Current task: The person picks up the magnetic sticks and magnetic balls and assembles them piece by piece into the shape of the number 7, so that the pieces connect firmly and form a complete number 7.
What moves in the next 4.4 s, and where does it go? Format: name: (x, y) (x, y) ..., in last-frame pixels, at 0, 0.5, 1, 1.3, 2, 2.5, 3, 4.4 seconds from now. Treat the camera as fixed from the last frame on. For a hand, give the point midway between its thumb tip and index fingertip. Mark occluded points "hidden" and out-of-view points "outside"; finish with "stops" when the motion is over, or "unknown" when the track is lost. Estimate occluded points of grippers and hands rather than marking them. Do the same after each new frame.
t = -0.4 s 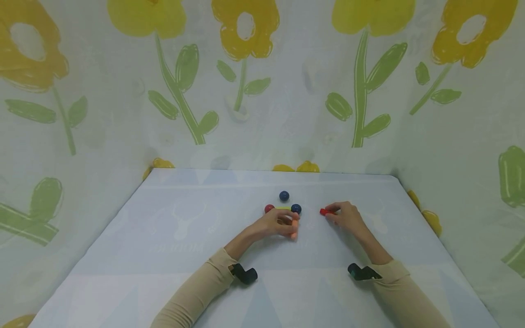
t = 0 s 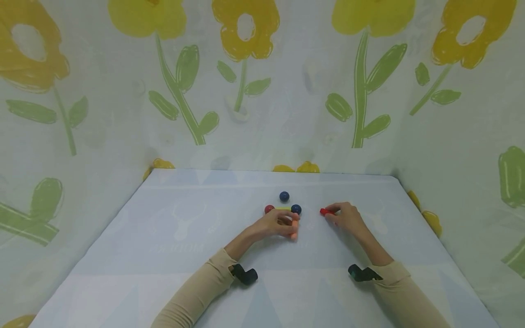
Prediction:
red magnetic stick: (326, 213) (324, 212) (321, 215) (319, 217) (312, 227) (306, 234) (303, 239) (298, 248)
right hand: (326, 214) (324, 215) (319, 217) (316, 219) (308, 227) (303, 233) (300, 237) (294, 247)

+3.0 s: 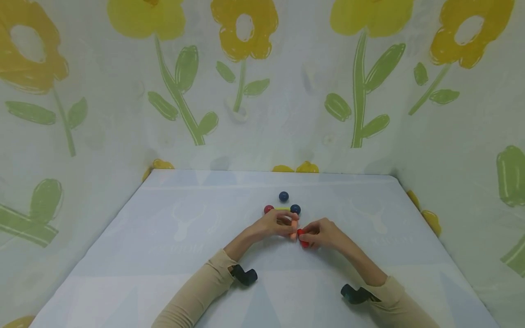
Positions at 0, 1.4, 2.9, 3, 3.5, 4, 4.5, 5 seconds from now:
red magnetic stick: (303, 239) (298, 248) (292, 247) stops
left hand: (295, 226) (295, 226) (295, 223) (295, 222) (294, 221) (288, 220) (281, 199) (282, 195)
right hand: (300, 237) (293, 247) (290, 240) stops

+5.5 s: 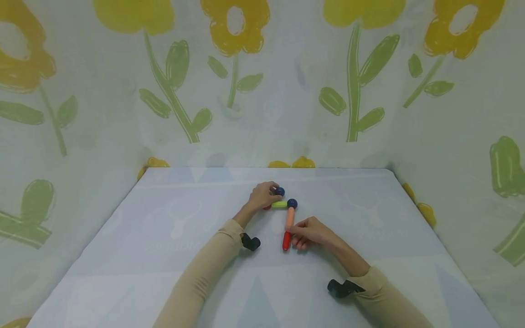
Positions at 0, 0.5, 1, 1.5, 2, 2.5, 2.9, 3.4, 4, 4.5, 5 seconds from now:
dark blue magnetic ball: (280, 191) (278, 191) (269, 191) (262, 193) (256, 207) (258, 224) (261, 234) (267, 243) (275, 250) (279, 254) (282, 255)
left hand: (279, 193) (277, 192) (268, 192) (262, 195) (255, 209) (258, 227) (261, 237) (267, 246) (274, 254) (278, 258) (280, 259)

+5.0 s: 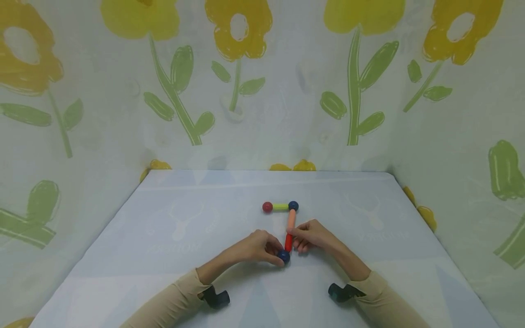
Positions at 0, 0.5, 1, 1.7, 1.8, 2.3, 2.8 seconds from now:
left hand: (282, 261) (283, 262) (283, 261) (283, 261) (282, 261) (280, 260) (265, 237)

